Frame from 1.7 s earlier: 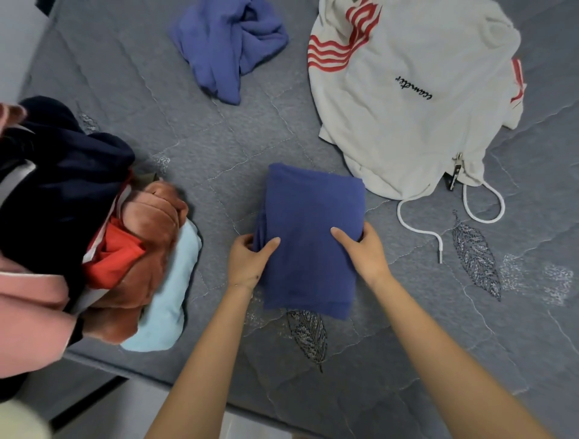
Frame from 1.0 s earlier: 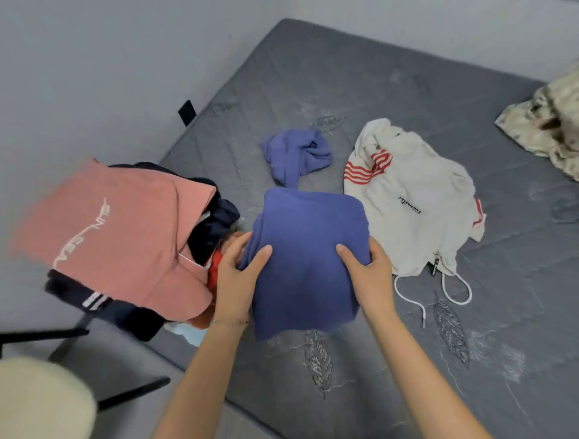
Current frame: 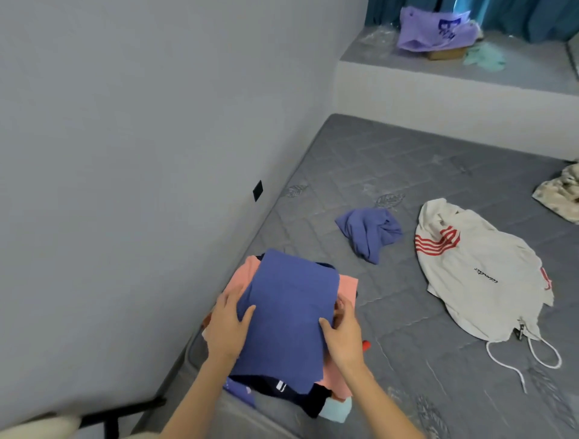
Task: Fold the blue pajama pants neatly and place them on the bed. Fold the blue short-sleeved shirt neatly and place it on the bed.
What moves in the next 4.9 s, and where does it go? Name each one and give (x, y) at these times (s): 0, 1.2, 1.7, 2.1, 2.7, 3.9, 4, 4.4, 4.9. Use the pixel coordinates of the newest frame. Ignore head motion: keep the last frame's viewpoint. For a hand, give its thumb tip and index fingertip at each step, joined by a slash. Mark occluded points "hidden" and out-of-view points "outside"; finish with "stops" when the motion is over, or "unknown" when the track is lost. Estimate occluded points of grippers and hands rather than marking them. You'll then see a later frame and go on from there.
blue pajama pants: (286, 320) (316, 292) stops
blue embroidered short-sleeved shirt: (369, 231) (369, 231) (369, 231) (379, 234) (478, 281) outside outside outside outside
left hand: (252, 304)/(244, 289) (419, 275)/(403, 254) (375, 255)/(354, 242) (372, 247)/(368, 245) (467, 226)/(473, 237) (571, 297)/(572, 296) (576, 292)/outside outside outside
right hand: (321, 319)/(330, 294) (469, 295)/(476, 268) (412, 274)/(424, 255) (417, 270)/(430, 257) (493, 290)/(496, 294) outside outside outside outside

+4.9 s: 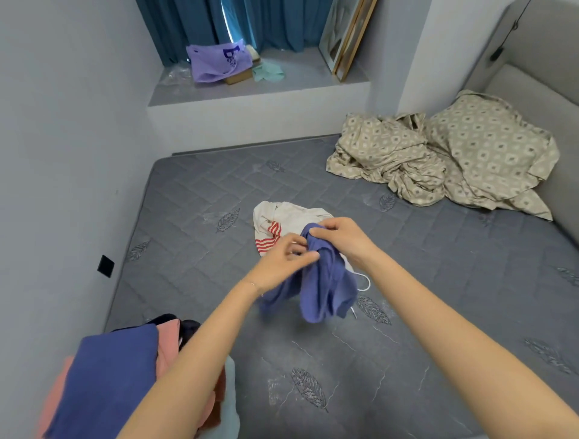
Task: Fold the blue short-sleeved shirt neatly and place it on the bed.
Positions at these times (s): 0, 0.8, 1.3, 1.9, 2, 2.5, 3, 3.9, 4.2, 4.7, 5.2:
blue embroidered short-sleeved shirt: (318, 276) (299, 249) (317, 263) (327, 296) (328, 311) (326, 316) (326, 311) (347, 309) (404, 338) (376, 347) (347, 321)
left hand: (318, 258)/(309, 249) (224, 192)/(231, 194) (200, 209)/(206, 207) (245, 245)/(250, 243) (255, 261)/(257, 258) (291, 364)/(298, 336) (284, 305)/(287, 305) (275, 242)/(277, 246) (275, 261)/(295, 280) (295, 244)/(299, 247) (297, 251)/(299, 253)
right hand: (312, 233)/(315, 243) (405, 215)/(404, 206) (472, 234)/(469, 225) (427, 274)/(423, 265) (399, 286)/(399, 276) (353, 359)/(355, 340) (354, 320)/(356, 328) (432, 298)/(439, 283) outside/(567, 294) (471, 227)/(478, 249) (389, 245)/(390, 253)

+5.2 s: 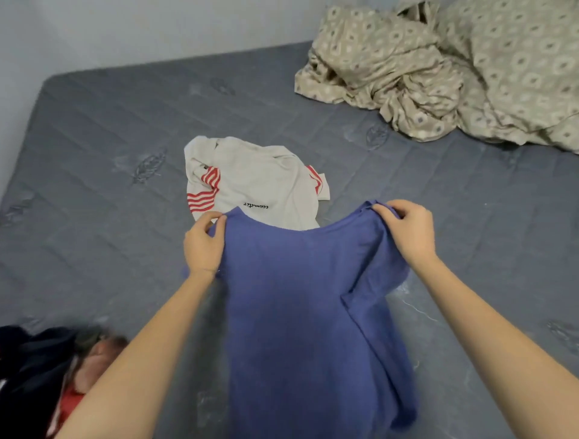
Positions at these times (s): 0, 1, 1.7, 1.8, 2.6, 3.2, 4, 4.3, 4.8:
blue embroidered short-sleeved shirt: (303, 326) (298, 301) (302, 296) (304, 296) (302, 302) (300, 297) (305, 308) (306, 317) (312, 316)
left hand: (221, 218)/(225, 221) (349, 291)/(350, 265) (406, 260)/(403, 251) (380, 264)/(379, 253) (213, 253)/(202, 245) (205, 247)/(200, 251) (268, 278)/(269, 255) (266, 288)/(271, 270) (294, 275)/(297, 258)
right hand: (376, 204)/(377, 218) (380, 253)/(388, 251) (404, 224)/(412, 220) (403, 227)/(409, 227) (309, 240)/(313, 230) (232, 294)/(245, 273) (300, 312)/(308, 285) (332, 332)/(342, 303) (353, 264)/(364, 253)

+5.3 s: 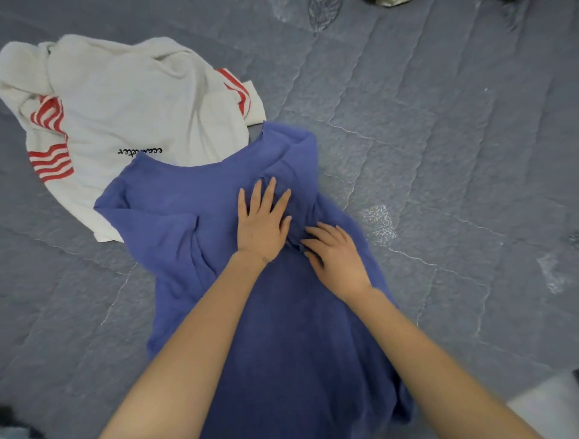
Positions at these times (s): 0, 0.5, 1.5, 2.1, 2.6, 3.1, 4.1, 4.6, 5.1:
blue embroidered short-sleeved shirt: (271, 285) (271, 321) (271, 320) (274, 327) (273, 327) (260, 307) (233, 209) (236, 210) (229, 211)
left hand: (287, 215)/(285, 189) (263, 342)/(252, 302) outside outside outside (104, 431)/outside (63, 183)/(66, 180) (168, 186)/(137, 161) (331, 241)/(311, 200)
right hand: (308, 256)/(305, 249) (339, 356)/(348, 301) (400, 411)/(410, 411) (420, 375)/(435, 358) (433, 366)/(449, 383) (427, 285)/(438, 302) (319, 100)/(308, 104) (281, 158)/(293, 124) (290, 150)/(304, 123)

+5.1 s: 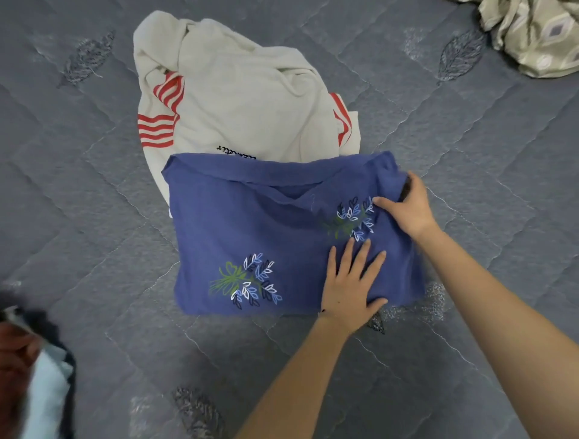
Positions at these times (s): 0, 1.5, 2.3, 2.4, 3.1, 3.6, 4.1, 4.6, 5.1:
blue embroidered short-sleeved shirt: (294, 235) (224, 239) (223, 243) (222, 259) (200, 391) (203, 380) outside hidden outside
left hand: (378, 299)/(373, 252) (177, 295)/(177, 298) (168, 302)/(162, 296) (158, 311)/(151, 306) outside outside outside unknown
right hand: (373, 199)/(396, 175) (180, 207)/(180, 189) (268, 263)/(276, 274) (266, 283)/(277, 294) (248, 438)/(281, 399) (213, 381)/(254, 325) (180, 437)/(191, 432) unknown

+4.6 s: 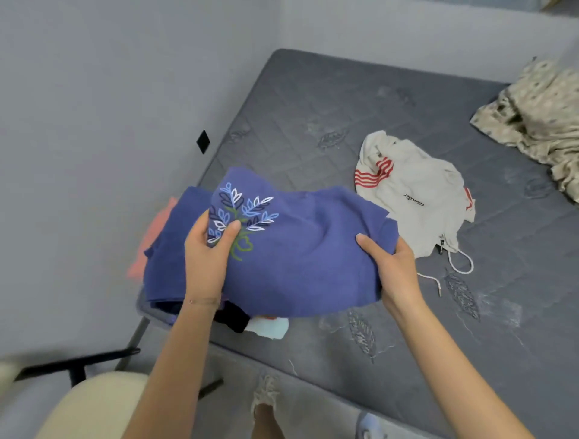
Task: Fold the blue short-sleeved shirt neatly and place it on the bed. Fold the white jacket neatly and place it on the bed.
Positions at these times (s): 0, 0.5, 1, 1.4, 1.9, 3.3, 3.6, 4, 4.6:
blue embroidered short-sleeved shirt: (299, 249) (194, 227) (208, 232) stops
white jacket with red stripes: (414, 190) (414, 190) (414, 190) (414, 190) (414, 190) (431, 198) (477, 240) (544, 215) outside
left hand: (237, 223)/(233, 211) (131, 198)/(132, 190) (191, 238)/(193, 219) (232, 237)/(232, 204) (405, 255)/(394, 222) (425, 216)/(421, 217) (507, 167)/(495, 181) outside outside
right hand: (358, 235)/(365, 224) (227, 220)/(237, 212) (203, 245)/(222, 218) (262, 241)/(285, 212) (445, 274)/(460, 246) (480, 235)/(478, 240) outside outside outside

